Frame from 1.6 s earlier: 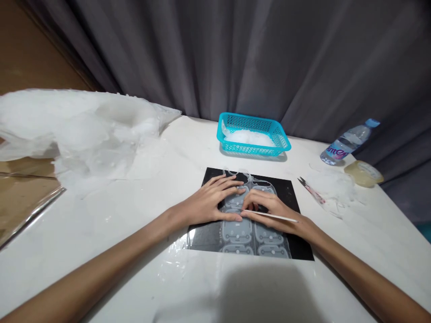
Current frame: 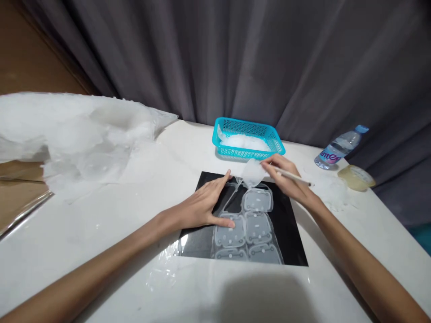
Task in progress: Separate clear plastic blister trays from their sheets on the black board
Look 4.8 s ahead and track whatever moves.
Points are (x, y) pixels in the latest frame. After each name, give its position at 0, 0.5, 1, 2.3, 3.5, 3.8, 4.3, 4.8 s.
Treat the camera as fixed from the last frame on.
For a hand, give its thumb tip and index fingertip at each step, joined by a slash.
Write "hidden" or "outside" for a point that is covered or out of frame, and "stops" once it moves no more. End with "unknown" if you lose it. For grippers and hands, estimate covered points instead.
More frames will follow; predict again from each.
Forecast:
white craft knife: (290, 175) (288, 192) (260, 213) (279, 213) (273, 213) (274, 226) (272, 231) (272, 229)
clear plastic blister tray: (253, 173) (227, 192) (222, 190) (221, 211) (239, 197) (234, 196) (233, 200) (234, 202)
left hand: (234, 227)/(232, 169) (236, 187)/(231, 186) (236, 194)/(225, 187) (231, 211)/(223, 209) (236, 202)/(238, 196) (235, 196)/(239, 194) (236, 203)/(238, 192) (235, 206)/(236, 198)
right hand: (265, 162)/(262, 167) (255, 174)/(250, 177) (236, 200)/(235, 201) (255, 188)/(253, 194) (248, 193)/(246, 190) (246, 202)/(245, 201) (247, 203)/(244, 200) (248, 199)/(243, 199)

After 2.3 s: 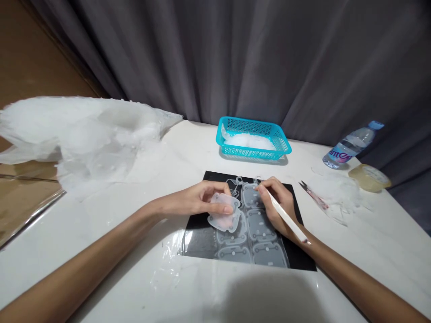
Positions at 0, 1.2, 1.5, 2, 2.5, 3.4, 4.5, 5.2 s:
white craft knife: (284, 215) (278, 214) (280, 228) (277, 234) (277, 231) (277, 146) (291, 220) (287, 226)
clear plastic blister tray: (224, 212) (243, 197) (238, 197) (236, 201) (237, 203) (258, 141) hidden hidden
left hand: (234, 212)/(226, 210) (239, 202)/(242, 197) (238, 197)/(242, 195) (239, 204)/(241, 193) (239, 207)/(239, 198) (251, 227)/(247, 189) (253, 232)/(250, 226) (254, 222)/(252, 197)
right hand: (260, 188)/(258, 195) (252, 194)/(250, 191) (250, 203)/(249, 202) (251, 204)/(248, 201) (252, 200)/(246, 200) (272, 130)/(273, 139) (266, 213)/(263, 213) (262, 219)/(260, 219)

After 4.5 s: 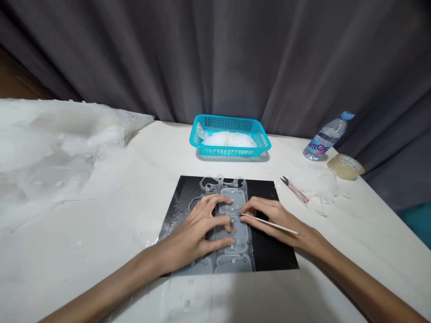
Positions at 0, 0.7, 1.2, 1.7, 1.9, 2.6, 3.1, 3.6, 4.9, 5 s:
white craft knife: (271, 224) (267, 232) (266, 248) (263, 244) (271, 254) (299, 226) (259, 228) (262, 238) (280, 233) (283, 230)
clear plastic blister tray: (232, 200) (232, 200) (232, 200) (232, 200) (229, 209) (213, 204) (210, 208) (206, 224) (210, 233) (211, 232)
clear plastic sheet of blister trays: (219, 233) (209, 246) stops
left hand: (233, 241)/(230, 235) (233, 230)/(232, 203) (234, 230)/(231, 206) (234, 228)/(230, 193) (234, 227)/(228, 188) (228, 200)/(226, 199) (222, 196)/(220, 201) (226, 229)/(213, 220) (222, 213)/(221, 220) (222, 213)/(220, 221)
right hand: (245, 220)/(242, 220) (241, 227)/(239, 227) (241, 229)/(236, 228) (238, 229)/(232, 219) (246, 214)/(234, 208) (256, 201)/(246, 199) (231, 213)/(228, 210) (235, 212)/(235, 218) (245, 211)/(239, 220) (244, 211)/(239, 219)

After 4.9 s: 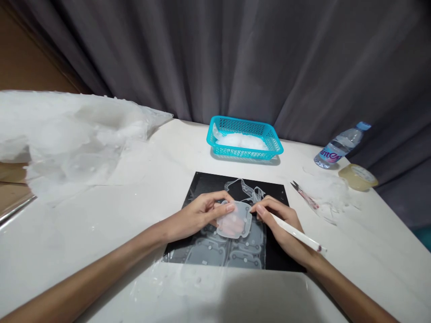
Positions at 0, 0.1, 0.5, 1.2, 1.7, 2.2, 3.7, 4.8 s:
white craft knife: (292, 231) (296, 229) (289, 230) (286, 231) (284, 228) (286, 230) (287, 234) (282, 226)
clear plastic blister tray: (234, 220) (234, 220) (238, 215) (239, 215) (241, 220) (243, 222) (243, 211) hidden
clear plastic sheet of blister trays: (229, 241) (229, 241) (229, 241) (229, 241) (229, 241) (229, 241) (229, 241) (229, 222)
left hand: (238, 206)/(235, 214) (238, 206)/(234, 214) (237, 221)/(238, 207) (237, 214)/(236, 205) (241, 215)/(247, 208) (242, 216)/(245, 207) (242, 227)/(239, 209) (247, 230)/(240, 203)
right hand: (258, 208)/(252, 215) (258, 207)/(252, 215) (254, 209)/(254, 217) (253, 218)/(256, 224) (255, 209)/(251, 210) (256, 210)/(253, 213) (259, 207)/(257, 209) (257, 221)/(255, 220)

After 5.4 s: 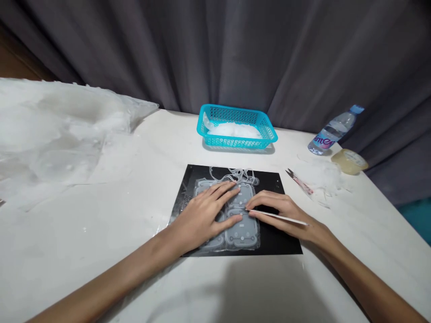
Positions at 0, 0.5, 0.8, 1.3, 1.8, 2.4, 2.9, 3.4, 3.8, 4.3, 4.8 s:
white craft knife: (277, 217) (275, 220) (278, 228) (270, 235) (294, 191) (270, 227) (269, 213) (265, 215) (259, 222) (260, 202) (274, 187)
clear plastic blister tray: (241, 196) (241, 196) (241, 196) (241, 196) (244, 177) (221, 189) (223, 203) (225, 208) (222, 204) (223, 215) (224, 219)
clear plastic sheet of blister trays: (225, 213) (225, 213) (225, 213) (225, 213) (226, 210) (223, 225) (223, 225) (223, 225) (223, 225) (226, 224) (250, 191)
left hand: (242, 218)/(242, 190) (242, 217)/(243, 190) (243, 218)/(243, 189) (243, 218)/(240, 184) (240, 212)/(232, 169) (230, 186)/(221, 189) (237, 201)/(223, 202) (238, 203)/(215, 203) (235, 194)/(219, 199) (241, 219)/(231, 210) (238, 217)/(233, 215)
right hand: (254, 215)/(247, 214) (252, 217)/(243, 215) (255, 216)/(247, 215) (247, 218)/(237, 208) (262, 179)/(253, 177) (260, 190)/(248, 191) (239, 202)/(240, 197) (237, 207)/(241, 209) (241, 205)/(242, 210) (256, 187)/(257, 192) (273, 177)/(275, 167)

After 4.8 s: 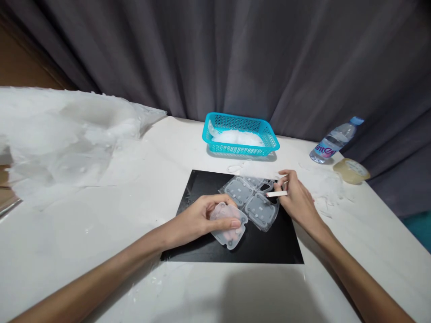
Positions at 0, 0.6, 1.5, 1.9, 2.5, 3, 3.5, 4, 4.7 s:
white craft knife: (277, 194) (251, 227) (264, 230) (272, 216) (271, 215) (278, 214) (266, 226) (268, 232) (273, 213)
clear plastic blister tray: (228, 224) (228, 219) (231, 209) (241, 206) (242, 205) (243, 205) (240, 202) (242, 206) (248, 191)
clear plastic sheet of blister trays: (253, 197) (252, 192) (247, 222) stops
left hand: (241, 223)/(236, 220) (239, 213)/(237, 214) (231, 197)/(234, 194) (237, 210)/(237, 193) (234, 212)/(229, 189) (235, 209)/(230, 190) (231, 203)/(232, 203) (231, 209)/(232, 210) (237, 226)/(238, 199)
right hand: (276, 184)/(278, 174) (245, 212)/(243, 205) (243, 211)/(243, 205) (251, 201)/(251, 201) (250, 201)/(251, 201) (253, 198)/(253, 206) (247, 208)/(247, 204) (251, 208)/(248, 205) (258, 189)/(258, 191)

